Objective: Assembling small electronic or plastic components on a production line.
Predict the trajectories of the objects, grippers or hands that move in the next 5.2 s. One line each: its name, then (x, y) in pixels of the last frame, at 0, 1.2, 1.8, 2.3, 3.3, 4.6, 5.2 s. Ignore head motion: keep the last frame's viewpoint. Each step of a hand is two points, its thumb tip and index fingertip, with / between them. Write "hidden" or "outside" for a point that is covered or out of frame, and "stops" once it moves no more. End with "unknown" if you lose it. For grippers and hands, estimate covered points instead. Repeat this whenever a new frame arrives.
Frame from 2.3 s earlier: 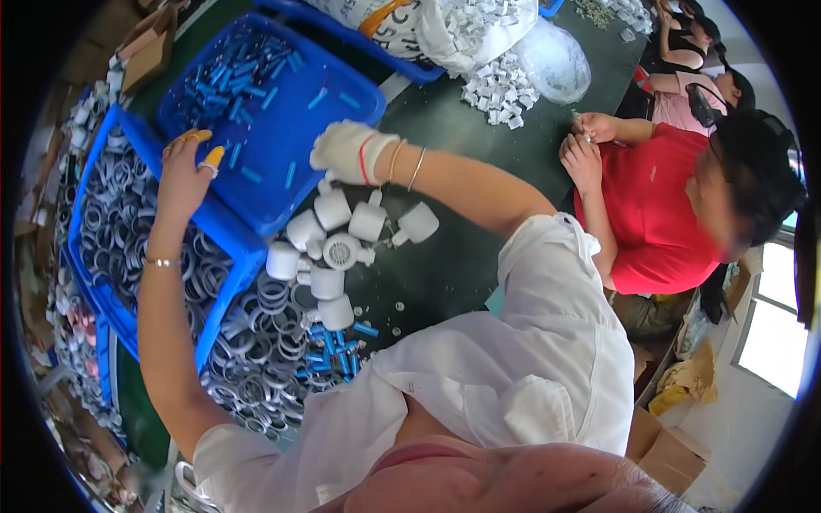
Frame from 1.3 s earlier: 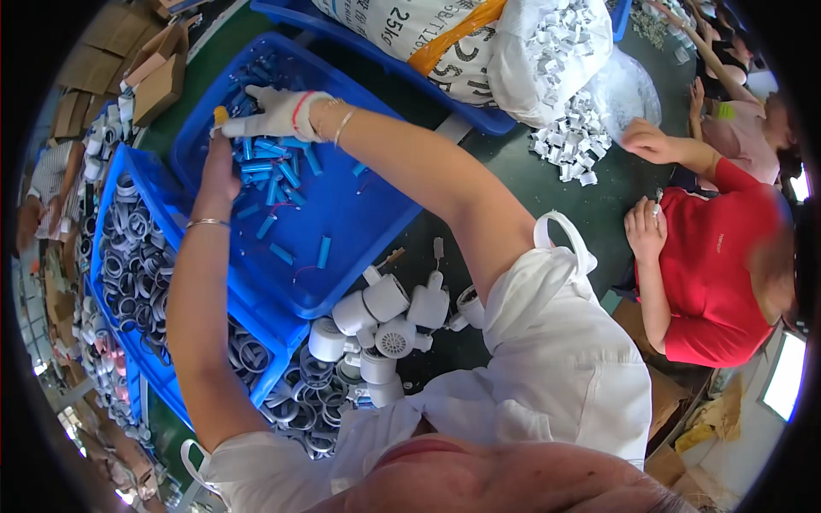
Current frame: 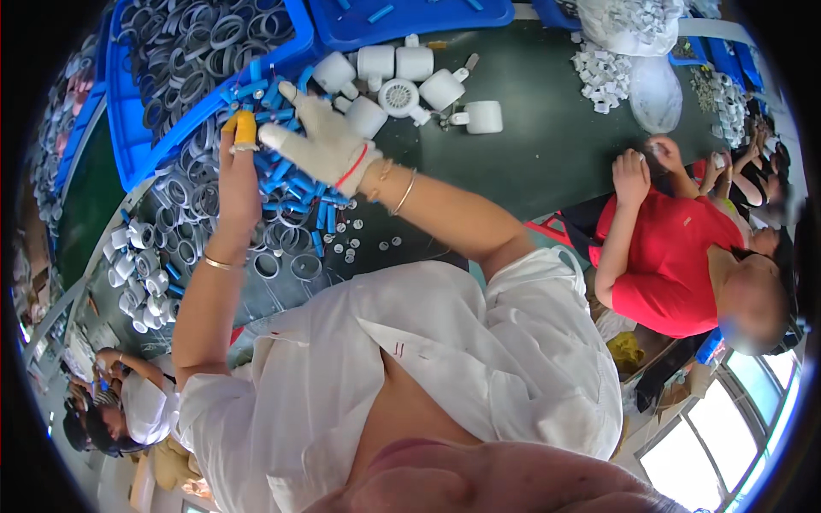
handful of blue batteries: (282, 173) (293, 155) (293, 155) (293, 155) hidden hidden hidden
white plastic fan housing: (482, 117) (482, 117) (477, 120) (345, 349) (297, 307) (301, 285) (307, 286)
gray plastic ring: (305, 267) (305, 267) (305, 267) (305, 267) (321, 284) (311, 294) (311, 291)
left hand: (248, 140)/(236, 116) (353, 200)/(354, 189) (331, 230)/(332, 225) (304, 338)/(327, 295) (302, 306)/(300, 285) (324, 311)/(287, 258) (325, 305)/(289, 259)
right hand: (262, 142)/(286, 90) (481, 108)/(514, 80) (462, 116)/(509, 92) (346, 346)/(333, 321) (343, 299)/(335, 296) (332, 305)/(324, 290) (330, 305)/(327, 284)

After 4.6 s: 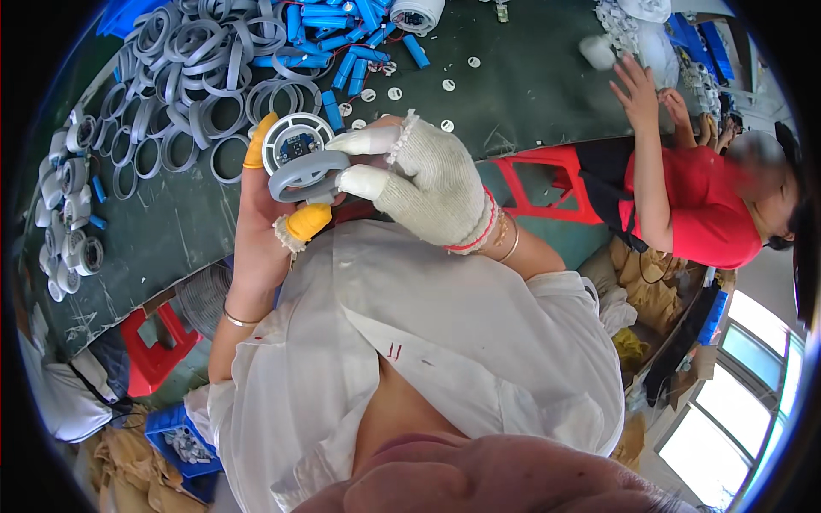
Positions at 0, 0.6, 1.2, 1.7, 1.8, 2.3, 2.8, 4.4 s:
white plastic fan housing: (298, 145) (305, 154) (368, 134) (303, 217) (297, 207) (308, 178) (309, 181) (319, 197)
gray plastic ring: (308, 176) (308, 170) (381, 133) (312, 208) (307, 201) (315, 175) (317, 170) hidden
left hand: (329, 208)/(274, 125) (330, 203)/(278, 126) (258, 244)/(262, 125) (263, 180)/(267, 147) (262, 163)/(262, 128) (264, 144)/(262, 108) (269, 149)/(269, 115) (277, 170)/(281, 145)
right hand: (351, 184)/(337, 161) (349, 183)/(345, 151) (357, 115)/(348, 101) (408, 77)/(398, 75) (398, 51)/(407, 49) (387, 21)/(414, 17) outside (318, 163)/(323, 147)

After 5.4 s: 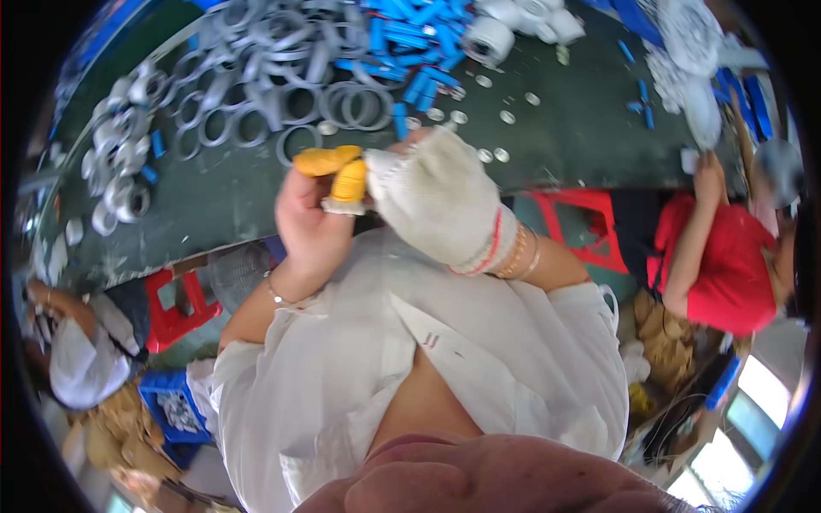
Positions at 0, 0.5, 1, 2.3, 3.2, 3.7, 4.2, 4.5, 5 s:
white plastic fan housing: (127, 164) (94, 167) (95, 183) hidden hidden hidden hidden hidden hidden
white fan housing with gray rim: (564, 26) (564, 26) (539, 47) (348, 194) (359, 188) (346, 168) (353, 123) (339, 138) (359, 138)
gray plastic ring: hidden hidden (364, 106) (400, 146) (408, 194) (385, 139) (358, 156) (384, 147) (501, 95)
left hand: (356, 179)/(344, 156) (80, 179)/(70, 165) (285, 155)/(277, 126) (353, 220)/(356, 159) (333, 216)/(372, 180) (341, 192)/(355, 138) (332, 177)/(341, 108) (339, 180)/(330, 117) (313, 146)/(360, 137)
right hand: (377, 191)/(376, 166) (488, 54)/(489, 36) (530, 59)/(546, 39) (439, 153)/(425, 149) (414, 154)/(388, 147) (408, 177)/(401, 158) (404, 166)/(389, 146) (431, 153)/(404, 141) (395, 201)/(384, 183)

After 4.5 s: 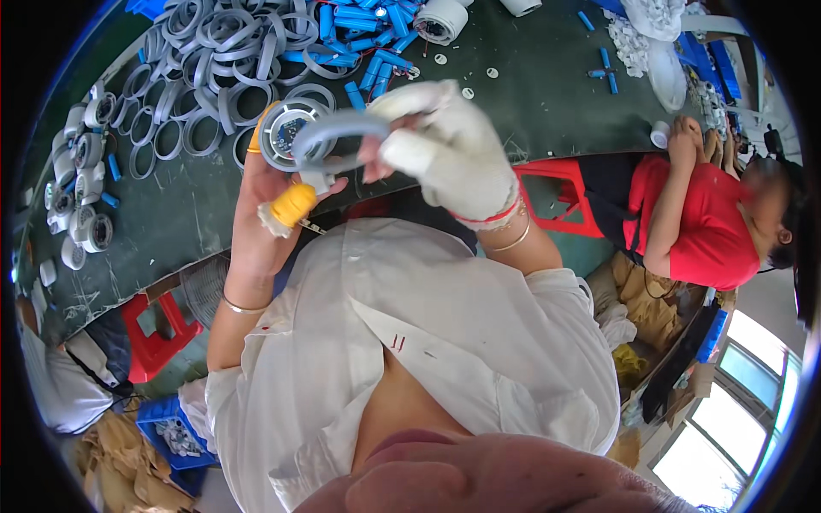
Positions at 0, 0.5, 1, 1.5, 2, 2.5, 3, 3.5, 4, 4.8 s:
white fan housing with gray rim: (293, 135) (314, 133) (355, 180) (323, 164) (313, 160) (329, 177) (349, 197) (349, 197) (356, 200) (451, 140)
gray plastic ring: (341, 139) (460, 72) stops
blue battery with wire: hidden hidden hidden (519, 39) (471, 68) (397, 122) (405, 160) (435, 122) hidden hidden
left hand: (297, 180)/(282, 114) (267, 148)/(315, 131) (320, 177)/(305, 133) (280, 163)/(273, 131) (276, 146)/(261, 108) (316, 127)/(323, 92) (326, 135)/(336, 104) (304, 112)/(321, 84) (331, 226)/(370, 175) (431, 145)/(419, 87)
right hand: (392, 139)/(362, 130) (359, 194)/(344, 177) (343, 168)/(349, 152) (422, 60)/(438, 62) (487, 4)/outside (407, 86)/(380, 57) (365, 120)/(335, 72) (422, 75)/(417, 48) (441, 77)/(443, 58) (458, 129)/(443, 94)

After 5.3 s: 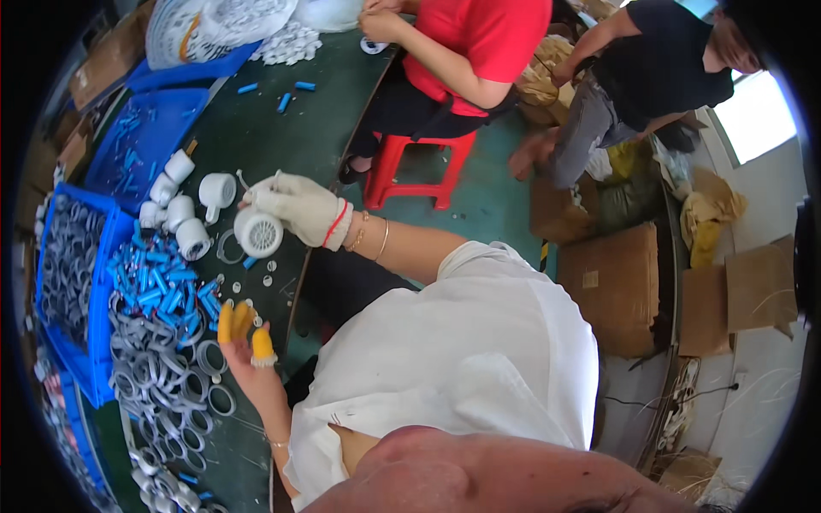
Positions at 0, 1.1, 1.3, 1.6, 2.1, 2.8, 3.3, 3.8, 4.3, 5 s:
white fan housing with gray rim: (259, 231) (321, 89) (344, 62) (342, 53) (342, 53) (342, 53) (342, 53) (342, 53) hidden hidden
blue cylindrical battery: (283, 103) (283, 103) (283, 103) (283, 103) (283, 103) (283, 103) (258, 100) (219, 117) stops
blue cylindrical battery: (305, 86) (305, 86) (305, 86) (305, 86) (305, 86) (305, 86) (269, 109) (222, 139) (223, 136) hidden
left hand: (259, 331)/(227, 309) (266, 362)/(257, 352) (269, 361)/(259, 351) (268, 357)/(260, 348) (271, 356)/(265, 347) (281, 350)/(271, 343) (284, 347)/(275, 340) (285, 348)/(275, 342) (291, 346)/(281, 340) (292, 343)/(282, 341)
right hand: (257, 195)/(247, 202) (320, 73)/(324, 72) (330, 79)/(331, 64) (339, 77)/(357, 53) (334, 81)/(343, 77) (336, 77)/(348, 74) (279, 97)/(283, 93) (260, 110)/(266, 97) (253, 171)/(256, 155) (160, 256)/(189, 294)

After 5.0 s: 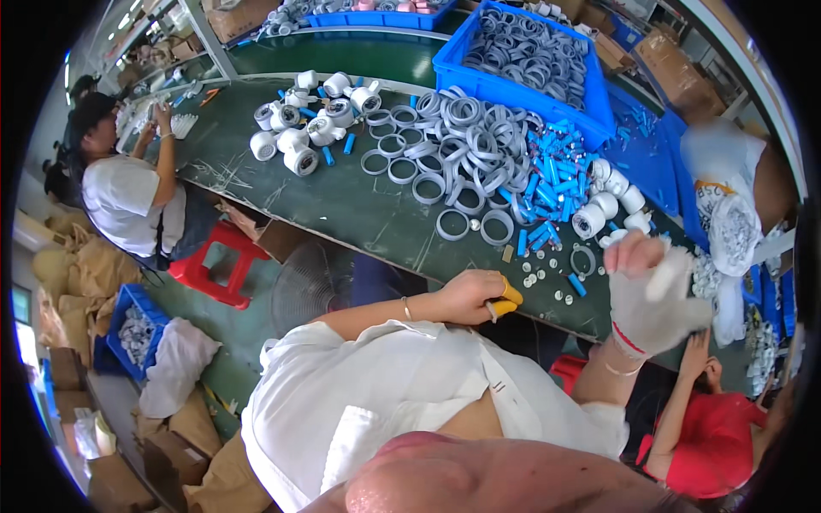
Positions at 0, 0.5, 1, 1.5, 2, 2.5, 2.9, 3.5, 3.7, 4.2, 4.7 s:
left hand: (511, 309)/(515, 301) (516, 321)/(518, 309) (503, 285)/(518, 269) (122, 385)/(194, 444) outside (580, 164)/(634, 206) (581, 197)/(624, 234) (547, 207)/(590, 247) (538, 205)/(586, 243) (542, 218)/(576, 246) (526, 210)/(568, 265)

